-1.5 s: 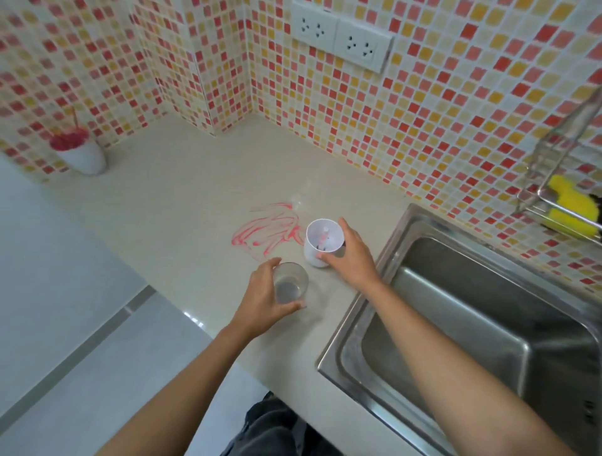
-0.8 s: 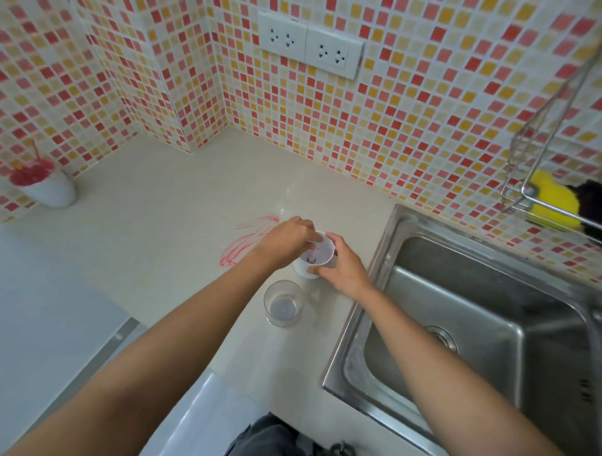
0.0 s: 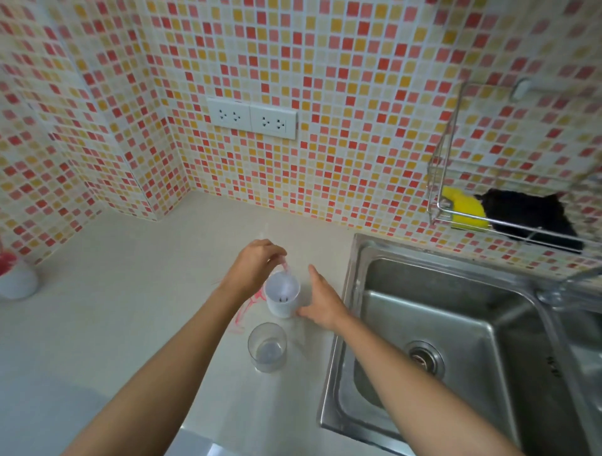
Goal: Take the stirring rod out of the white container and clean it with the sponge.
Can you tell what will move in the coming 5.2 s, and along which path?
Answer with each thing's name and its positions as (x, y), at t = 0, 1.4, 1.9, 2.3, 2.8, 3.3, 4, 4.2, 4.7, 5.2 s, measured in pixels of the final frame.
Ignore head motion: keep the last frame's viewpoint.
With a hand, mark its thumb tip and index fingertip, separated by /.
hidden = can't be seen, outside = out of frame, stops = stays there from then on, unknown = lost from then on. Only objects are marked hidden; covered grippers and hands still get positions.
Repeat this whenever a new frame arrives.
small white stirring rod: (284, 266) (446, 249) (482, 265) (452, 275) (437, 277) (452, 291) (500, 299) (494, 292) (500, 299) (506, 305)
yellow and green sponge: (465, 210) (491, 180) (502, 278) (468, 290) (450, 291) (477, 306) (515, 298) (520, 303) (517, 299) (521, 302)
left hand: (279, 256)/(283, 255) (436, 247)/(439, 249) (487, 264)/(483, 264) (463, 277)/(460, 276) (441, 278)/(441, 279) (458, 291)/(455, 296) (509, 304)/(503, 300) (503, 293)/(497, 293) (504, 294)/(505, 306) (516, 308)/(513, 302)
right hand: (290, 312)/(311, 263) (490, 177)/(496, 154) (504, 278)/(511, 251) (472, 290)/(468, 267) (454, 292)/(448, 270) (469, 316)/(476, 292) (523, 313)/(520, 292) (516, 311)/(516, 289) (518, 311)/(517, 290) (521, 312)/(518, 296)

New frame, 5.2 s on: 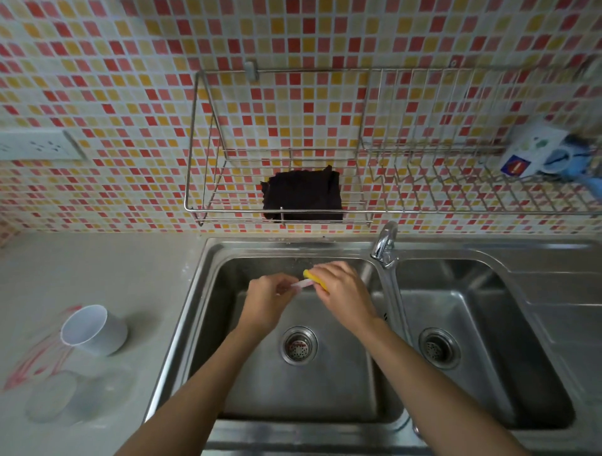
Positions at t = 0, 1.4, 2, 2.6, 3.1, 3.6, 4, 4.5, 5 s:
small white stirring rod: (302, 284) (304, 281) (325, 282) (350, 283) (371, 273) (368, 277) (364, 279) (300, 311) (300, 317)
yellow and green sponge: (314, 278) (316, 281) (340, 283) (375, 290) (375, 284) (400, 314) (386, 310) (365, 308) (370, 317)
left hand: (299, 287)/(299, 281) (298, 269)/(302, 284) (316, 276)/(318, 285) (338, 281)/(336, 275) (370, 275)/(371, 269) (368, 275)/(371, 267) (360, 278)/(365, 268) (294, 302)/(295, 295) (294, 308)/(295, 301)
right hand: (317, 287)/(310, 273) (324, 298)/(313, 276) (340, 298)/(338, 275) (373, 294)/(376, 275) (375, 277)/(385, 256) (400, 302)/(416, 290) (388, 300)/(380, 297) (365, 284)/(356, 285) (372, 286)/(366, 295)

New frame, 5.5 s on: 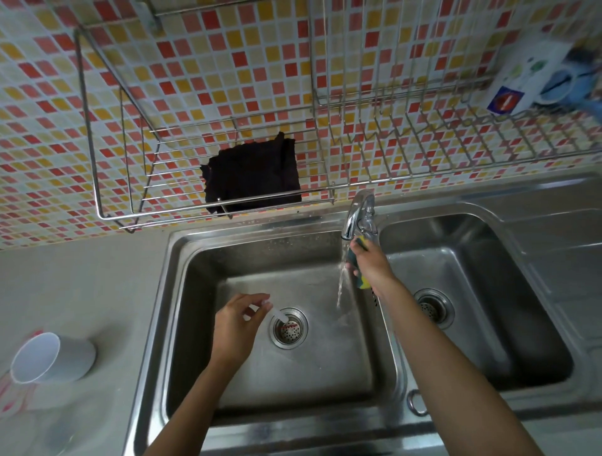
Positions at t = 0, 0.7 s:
small white stirring rod: (277, 313) (249, 336)
yellow and green sponge: (360, 263) (346, 312)
left hand: (269, 305)/(269, 297) (247, 333)/(246, 327)
right hand: (353, 241)/(348, 243) (338, 293)/(336, 309)

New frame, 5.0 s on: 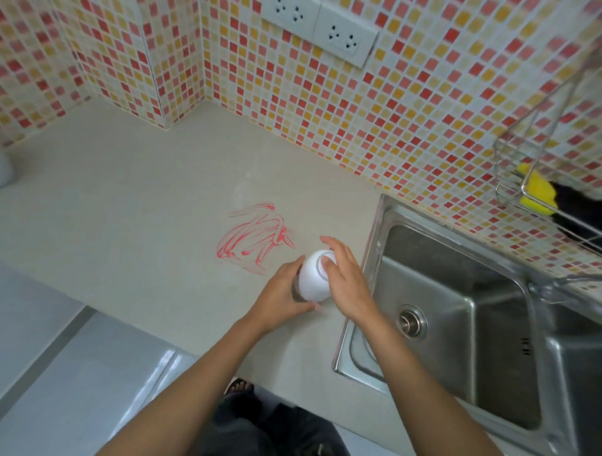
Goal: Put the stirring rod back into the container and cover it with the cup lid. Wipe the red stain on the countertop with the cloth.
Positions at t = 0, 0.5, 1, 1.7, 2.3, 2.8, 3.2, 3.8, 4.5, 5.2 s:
white plastic container: (317, 275) (312, 276) (315, 273) (315, 273) (315, 273) (315, 273) (315, 273) (315, 273) (315, 278) (267, 188)
black cloth: (578, 215) (578, 215) (578, 215) (578, 215) (578, 215) (564, 203) (561, 203) outside (336, 307) (235, 281)
left hand: (322, 306)/(309, 257) (319, 303)/(314, 262) (303, 300)/(309, 256) (463, 273)/(459, 225) (584, 235)/(585, 178) (580, 236)/(584, 180) (579, 239)/(582, 180) (536, 269)/(547, 210) (326, 312)/(319, 258) (283, 215)/(263, 166)
right hand: (325, 259)/(320, 240) (322, 260)/(319, 255) (332, 256)/(337, 242) (475, 298)/(492, 285) (595, 206)/outside (581, 215)/(576, 205) (592, 210)/(582, 204) outside (348, 311)/(353, 295) (194, 286)/(212, 255)

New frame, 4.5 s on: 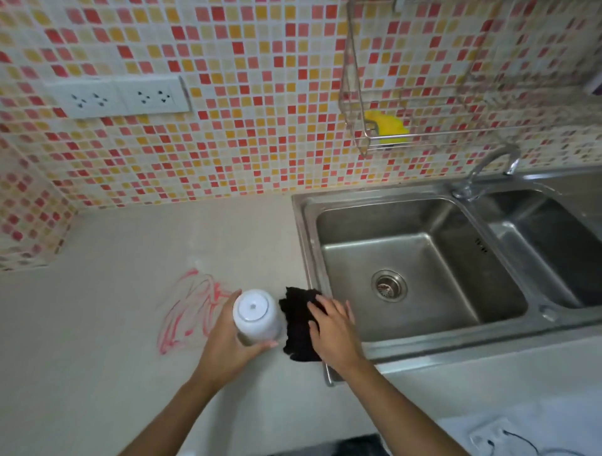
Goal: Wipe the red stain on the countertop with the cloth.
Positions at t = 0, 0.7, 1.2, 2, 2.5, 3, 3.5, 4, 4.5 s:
white plastic container: (257, 316) (159, 265) (79, 266) (98, 245) (95, 257) (118, 241) (99, 237) (107, 250) (132, 252)
black cloth: (303, 323) (188, 365) (204, 343) (206, 351) (197, 257) (204, 277) (158, 373) (225, 272) (265, 235)
left hand: (279, 343)/(251, 295) (187, 282)/(141, 249) (113, 276)/(57, 254) (126, 257)/(77, 232) (126, 270)/(74, 241) (143, 253)/(98, 227) (128, 245)/(81, 226) (135, 260)/(88, 237) (157, 265)/(115, 239)
right hand: (312, 321)/(310, 303) (148, 402)/(153, 358) (173, 363)/(184, 326) (173, 377)/(188, 335) (170, 267)/(184, 242) (177, 294)/(188, 263) (124, 413)/(132, 358) (197, 288)/(214, 260) (243, 243)/(257, 223)

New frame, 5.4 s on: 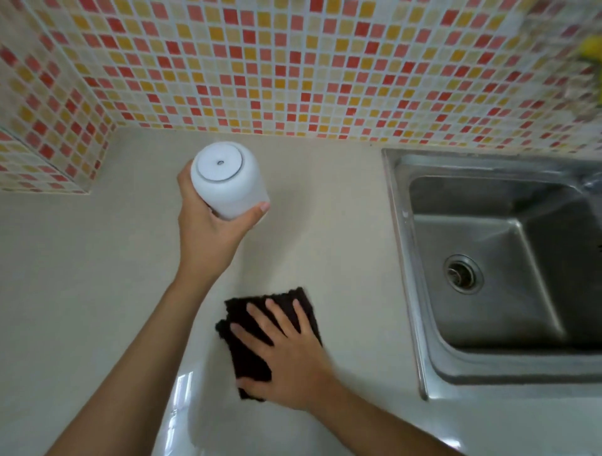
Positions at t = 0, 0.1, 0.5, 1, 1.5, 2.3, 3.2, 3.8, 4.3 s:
white plastic container: (229, 181) (247, 179) (253, 196) (285, 194) (286, 205) (303, 231) stops
black cloth: (269, 342) (293, 318) (362, 235) (360, 293) (364, 293) (376, 311) (410, 304) outside outside
left hand: (267, 204)/(207, 158) (283, 206)/(226, 154) (287, 223)/(234, 172) (315, 219)/(270, 173) (315, 228)/(272, 181) (325, 259)/(280, 217) (399, 272)/(388, 266) outside outside
right hand: (240, 378)/(236, 324) (268, 349)/(265, 300) (328, 242)/(342, 212) (320, 308)/(336, 267) (328, 307)/(340, 267) (346, 315)/(354, 281) (456, 293)/(462, 303) outside outside

